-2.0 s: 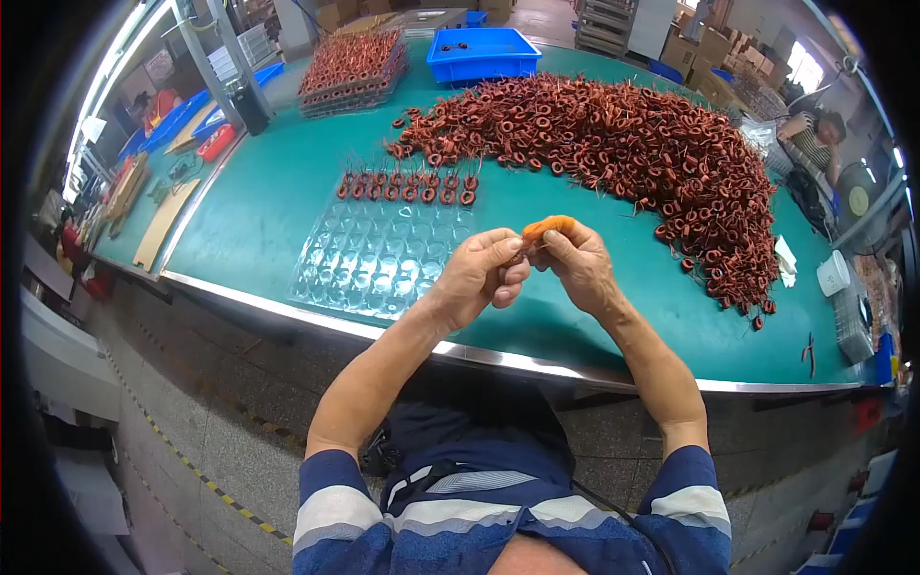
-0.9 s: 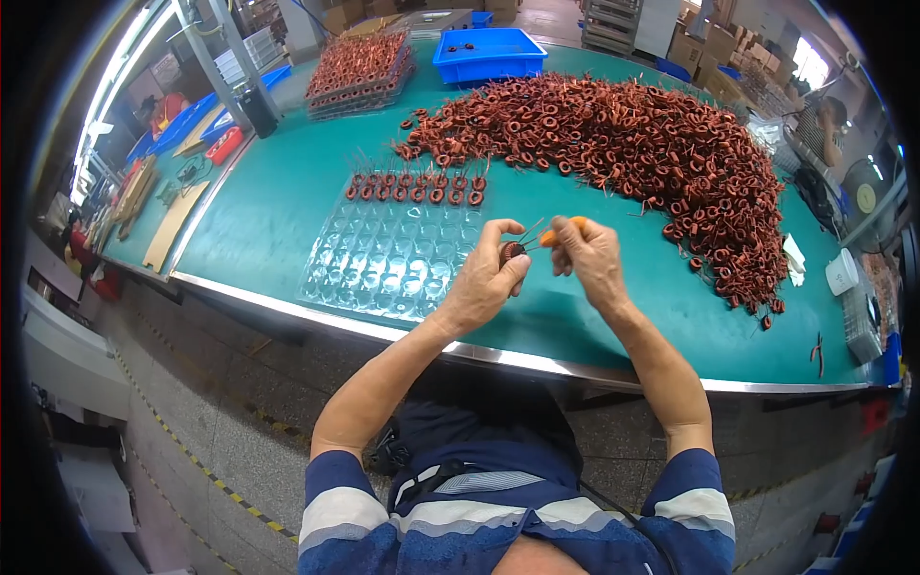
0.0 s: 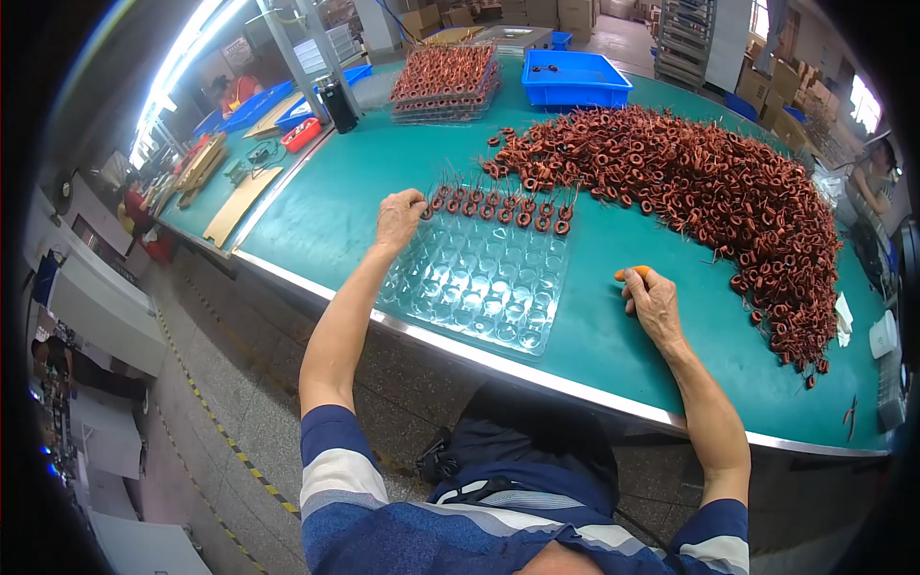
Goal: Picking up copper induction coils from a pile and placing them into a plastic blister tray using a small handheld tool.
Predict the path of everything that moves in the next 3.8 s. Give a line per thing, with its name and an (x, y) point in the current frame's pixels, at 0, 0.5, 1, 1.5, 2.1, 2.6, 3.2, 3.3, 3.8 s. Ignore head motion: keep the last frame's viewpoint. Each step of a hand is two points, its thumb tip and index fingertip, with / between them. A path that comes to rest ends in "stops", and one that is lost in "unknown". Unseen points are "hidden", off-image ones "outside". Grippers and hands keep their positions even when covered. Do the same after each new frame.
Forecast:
copper ring coil with wire leads: (427, 213) (434, 209) (444, 202) (437, 215) stops
copper ring coil with wire leads: hidden hidden hidden (706, 242) (602, 277) (605, 281) (613, 284) (614, 286) (612, 269)
left hand: (425, 203)/(422, 201) (423, 203)/(420, 206) (426, 204)/(424, 204) (426, 201)/(426, 196) (603, 269)/(611, 273) (605, 269)/(610, 278) (624, 295)/(621, 275) (628, 300)/(629, 275) (625, 274)/(628, 260)
right hand: (629, 269)/(621, 278) (620, 274)/(615, 277) (717, 271)/(711, 252) (718, 239)/(715, 233) (627, 269)/(637, 254) (630, 279)/(654, 249) (632, 273)/(624, 265) (636, 271)/(621, 267) (640, 274)/(646, 269)

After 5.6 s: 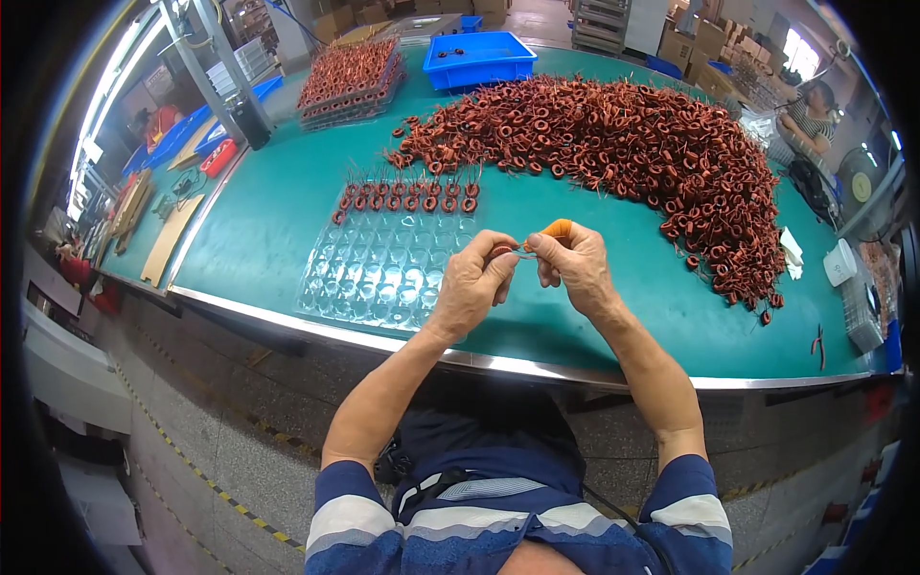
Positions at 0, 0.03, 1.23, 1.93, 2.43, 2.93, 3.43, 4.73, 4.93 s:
left hand: (515, 256)/(516, 249) (514, 253)/(516, 250) (505, 244)/(511, 248) (515, 249)/(511, 239) (521, 284)/(506, 263) (518, 286)/(512, 257) (497, 270)/(508, 258) (507, 253)/(520, 251) (503, 253)/(515, 258)
right hand: (533, 234)/(532, 248) (532, 233)/(531, 247) (537, 233)/(523, 238) (532, 233)/(526, 254) (523, 251)/(526, 264) (535, 237)/(522, 257) (526, 245)/(526, 260) (522, 247)/(516, 230) (536, 232)/(521, 229)

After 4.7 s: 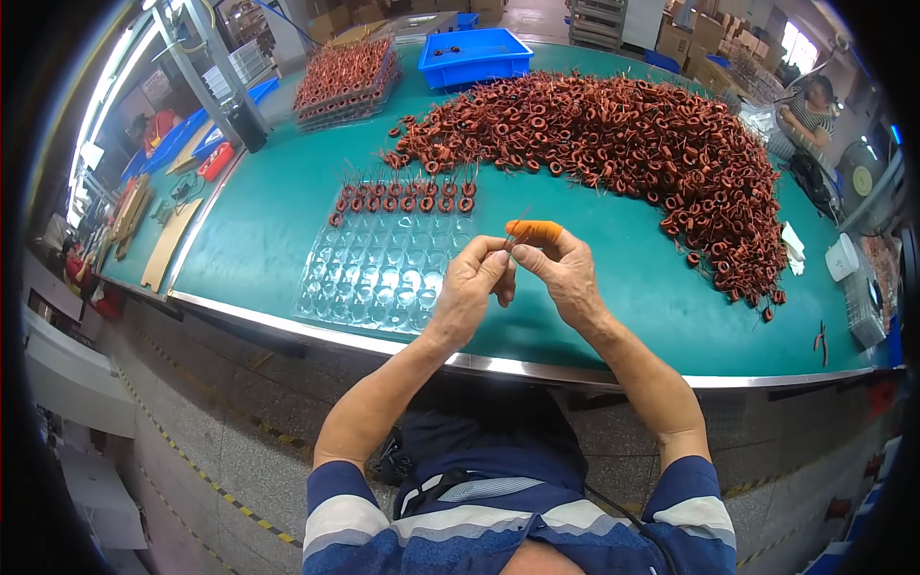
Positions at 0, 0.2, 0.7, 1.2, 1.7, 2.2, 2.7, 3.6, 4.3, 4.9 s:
copper ring coil with wire leads: (502, 254) (502, 255) (484, 270) (345, 216) stops
left hand: (503, 252)/(517, 250) (500, 252)/(512, 258) (491, 262)/(500, 264) (352, 213)/(353, 211) (356, 207)/(354, 206) (356, 261)/(353, 245) (363, 275)/(363, 258) (493, 243)/(491, 230) (491, 259)/(485, 239) (485, 251)/(484, 249)
right hand: (519, 247)/(512, 229) (533, 230)/(517, 228) (526, 232)/(516, 242) (513, 251)/(514, 250) (512, 255)/(511, 254) (619, 204)/(620, 184) (681, 153)/(682, 145) (523, 218)/(516, 227) (492, 262)/(500, 256) (503, 243)/(498, 240)

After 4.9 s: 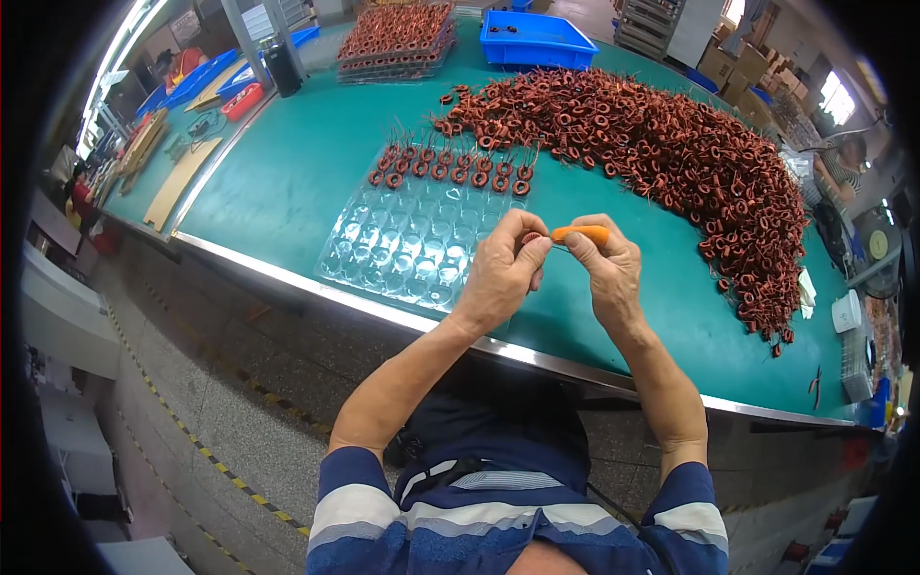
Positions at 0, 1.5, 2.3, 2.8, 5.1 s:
copper ring coil with wire leads: (532, 240) (533, 256) (538, 261) (522, 252) (532, 270)
left hand: (549, 242)/(547, 240) (543, 257)/(551, 250) (549, 263)/(554, 256) (533, 250)/(537, 252) (546, 270)/(537, 258)
right hand: (568, 238)/(560, 234) (562, 242)/(552, 239) (566, 244)/(560, 245) (582, 232)/(568, 245) (556, 255)/(567, 236)

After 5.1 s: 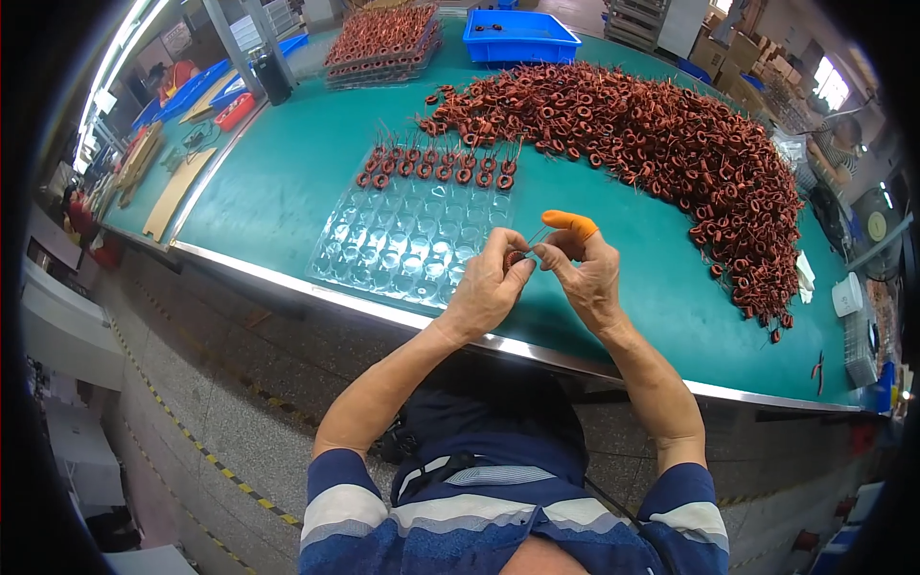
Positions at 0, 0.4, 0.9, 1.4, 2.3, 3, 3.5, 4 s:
copper ring coil with wire leads: (515, 260) (518, 259) (445, 210) (394, 179) stops
copper ring coil with wire leads: hidden hidden hidden hidden hidden (704, 176) (616, 207) (541, 235)
left hand: (529, 259)/(520, 248) (528, 265)/(522, 255) (411, 188)/(411, 185) (395, 171)/(393, 169) (390, 260)/(387, 241) (391, 253)/(391, 241) (522, 244)/(521, 223) (541, 221)/(556, 226)
right hand: (537, 244)/(549, 225) (535, 243)/(536, 234) (543, 240)/(543, 216) (519, 261)/(514, 249) (736, 143)/(755, 129) (713, 164)/(713, 155) (627, 195)/(630, 178) (574, 237)/(591, 184)

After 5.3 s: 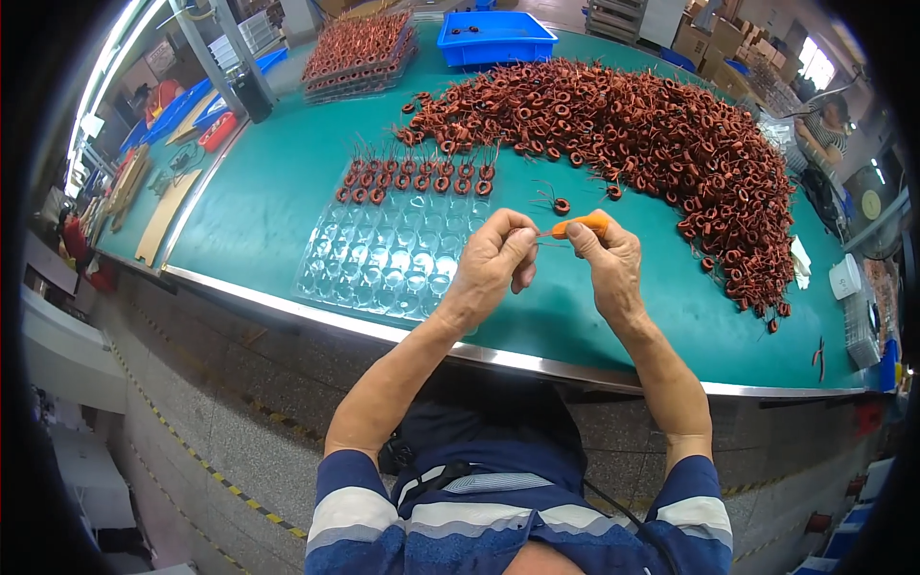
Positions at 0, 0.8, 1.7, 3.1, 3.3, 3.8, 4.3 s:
copper ring coil with wire leads: (523, 240) (517, 237) (505, 256) (533, 248) (531, 254) (526, 253) (510, 249)
left hand: (533, 233)/(538, 235) (531, 245)/(531, 228) (524, 259)/(526, 254) (538, 251)/(540, 243) (537, 255)/(537, 247) (530, 246)/(541, 249) (515, 242)/(519, 235)
right hand: (571, 222)/(561, 229) (560, 224)/(545, 243) (542, 242)/(537, 246) (560, 237)/(555, 243) (555, 240)/(549, 237) (572, 222)/(551, 224) (576, 217)/(558, 224)

